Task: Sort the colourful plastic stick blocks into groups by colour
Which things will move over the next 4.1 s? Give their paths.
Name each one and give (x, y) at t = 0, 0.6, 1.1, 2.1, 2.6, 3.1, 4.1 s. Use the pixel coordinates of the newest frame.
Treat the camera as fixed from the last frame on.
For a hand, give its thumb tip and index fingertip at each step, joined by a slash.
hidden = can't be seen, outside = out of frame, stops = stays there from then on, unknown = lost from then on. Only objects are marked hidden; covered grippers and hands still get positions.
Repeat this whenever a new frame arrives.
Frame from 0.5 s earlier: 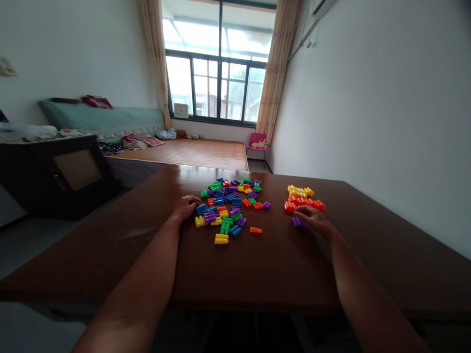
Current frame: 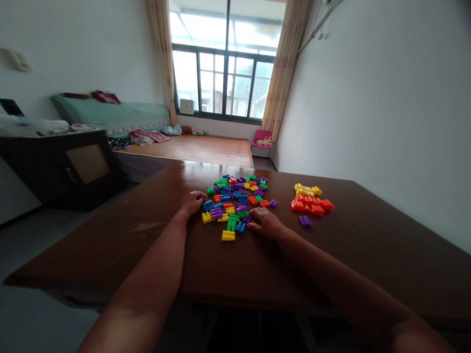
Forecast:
purple stick block: (248, 220) (318, 222) (316, 221) (312, 221) stops
purple stick block: hidden hidden hidden (264, 214) (325, 210) (322, 222) (322, 223)
left hand: (202, 199)/(206, 197) (202, 198)/(206, 197) (208, 201)/(207, 201) (260, 218)/(265, 205) (269, 212)/(272, 209) (268, 223)/(272, 224) (243, 186)/(240, 182)
right hand: (249, 225)/(248, 218) (324, 229)/(319, 221) (310, 222)/(303, 212) (277, 221)/(272, 207) (323, 208)/(322, 209) (320, 215)/(325, 223) (313, 206)/(312, 208)

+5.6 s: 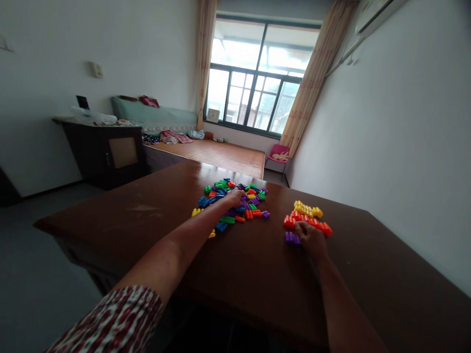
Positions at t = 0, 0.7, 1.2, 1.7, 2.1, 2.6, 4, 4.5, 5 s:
purple stick block: hidden (297, 222) (324, 247) stops
left hand: (244, 204)/(247, 198) (264, 209)/(265, 205) (231, 188)/(231, 186) (211, 193)/(211, 191) (224, 192)/(227, 191) (233, 199)/(238, 194) unknown
right hand: (295, 225)/(295, 227) (300, 225)/(297, 222) (328, 245)/(323, 245) (323, 236)/(324, 239) (326, 230)/(324, 226) (331, 225)/(327, 220) (350, 221)/(346, 220) (353, 220)/(346, 219) (344, 222)/(344, 219)

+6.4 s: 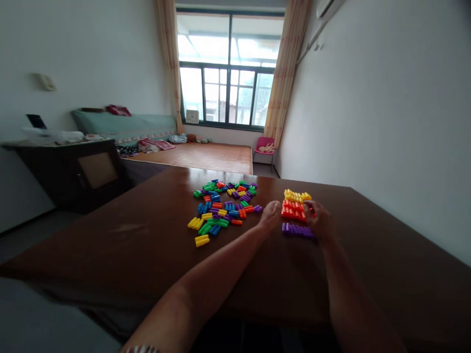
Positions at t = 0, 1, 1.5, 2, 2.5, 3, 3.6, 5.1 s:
purple stick block: hidden hidden (259, 205) (273, 216) (306, 216) (290, 226) (286, 225) hidden
left hand: (279, 203)/(281, 203) (230, 190)/(233, 190) (259, 206)/(260, 202) (274, 223)/(271, 215) (262, 219)/(264, 215) (263, 220)/(265, 217) (263, 221)/(266, 218) (204, 199)/(207, 197)
right hand: (305, 207)/(303, 204) (275, 218)/(270, 215) (273, 216)/(270, 205) (277, 221)/(273, 212) (305, 222)/(304, 213) (298, 231)/(295, 224) (289, 229)/(287, 222) (278, 217)/(272, 213)

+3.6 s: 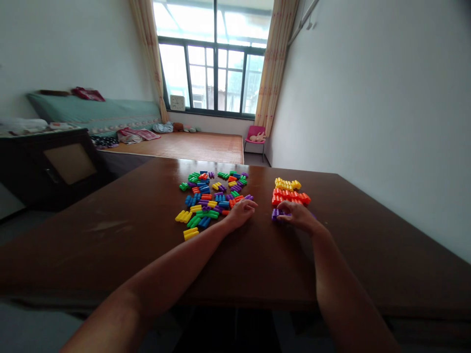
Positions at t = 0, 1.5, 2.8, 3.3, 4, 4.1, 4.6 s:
purple stick block: hidden hidden (284, 203) (288, 214) stops
left hand: (254, 211)/(257, 208) (192, 192)/(195, 189) (260, 219)/(262, 200) (259, 223)/(261, 212) (272, 231)/(278, 223) (273, 232)/(278, 224) (227, 179)/(225, 174)
right hand: (279, 218)/(278, 211) (268, 207)/(263, 203) (284, 213)/(281, 205) (294, 218)/(292, 214) (293, 219)/(287, 214) (293, 220)/(287, 213) (289, 197)/(286, 190)

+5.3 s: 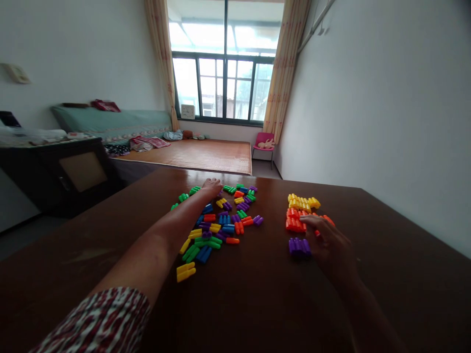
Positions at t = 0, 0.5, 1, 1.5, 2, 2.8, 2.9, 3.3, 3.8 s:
purple stick block: hidden (277, 234) (323, 238) (321, 247) (328, 256) stops
purple stick block: (258, 220) (258, 220) (258, 220) (258, 220) (258, 220) (249, 222) (253, 218) (279, 227) (332, 235)
left hand: (222, 195)/(223, 192) (281, 238)/(273, 239) (282, 236)/(282, 231) (290, 255)/(293, 239) (259, 219)/(264, 217) (251, 226)/(250, 218) (255, 225)/(257, 215) (281, 238)/(284, 223) (273, 236)/(280, 228)
right hand: (310, 229)/(301, 221) (278, 247)/(272, 231) (325, 244)/(318, 226) (323, 252)/(314, 233) (327, 226)/(317, 213) (333, 219)/(326, 211) (318, 221)/(314, 214) (282, 233)/(283, 226) (331, 230)/(332, 227)

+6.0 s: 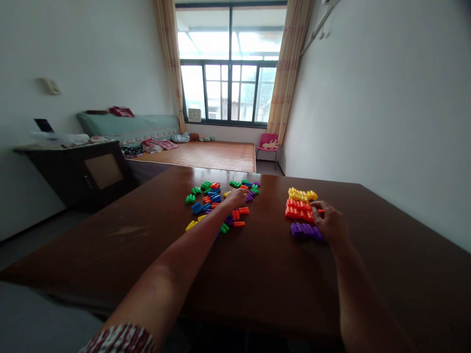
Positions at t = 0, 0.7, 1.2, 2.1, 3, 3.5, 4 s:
purple stick block: (249, 197) (260, 195) (316, 202) (306, 248) stops
single orange stick block: (239, 224) (239, 224) (239, 224) (239, 224) (241, 225) (242, 226) (246, 230)
left hand: (249, 198)/(252, 195) (258, 198)/(260, 196) (282, 221)/(284, 216) (279, 229)/(285, 230) (261, 246)/(269, 239) (220, 240)/(230, 228) (190, 196)/(196, 198)
right hand: (314, 209)/(311, 205) (301, 209)/(297, 206) (318, 202)/(319, 198) (303, 241)/(313, 243) (303, 208)/(302, 211) (244, 226)/(241, 223) (236, 222)/(237, 216)

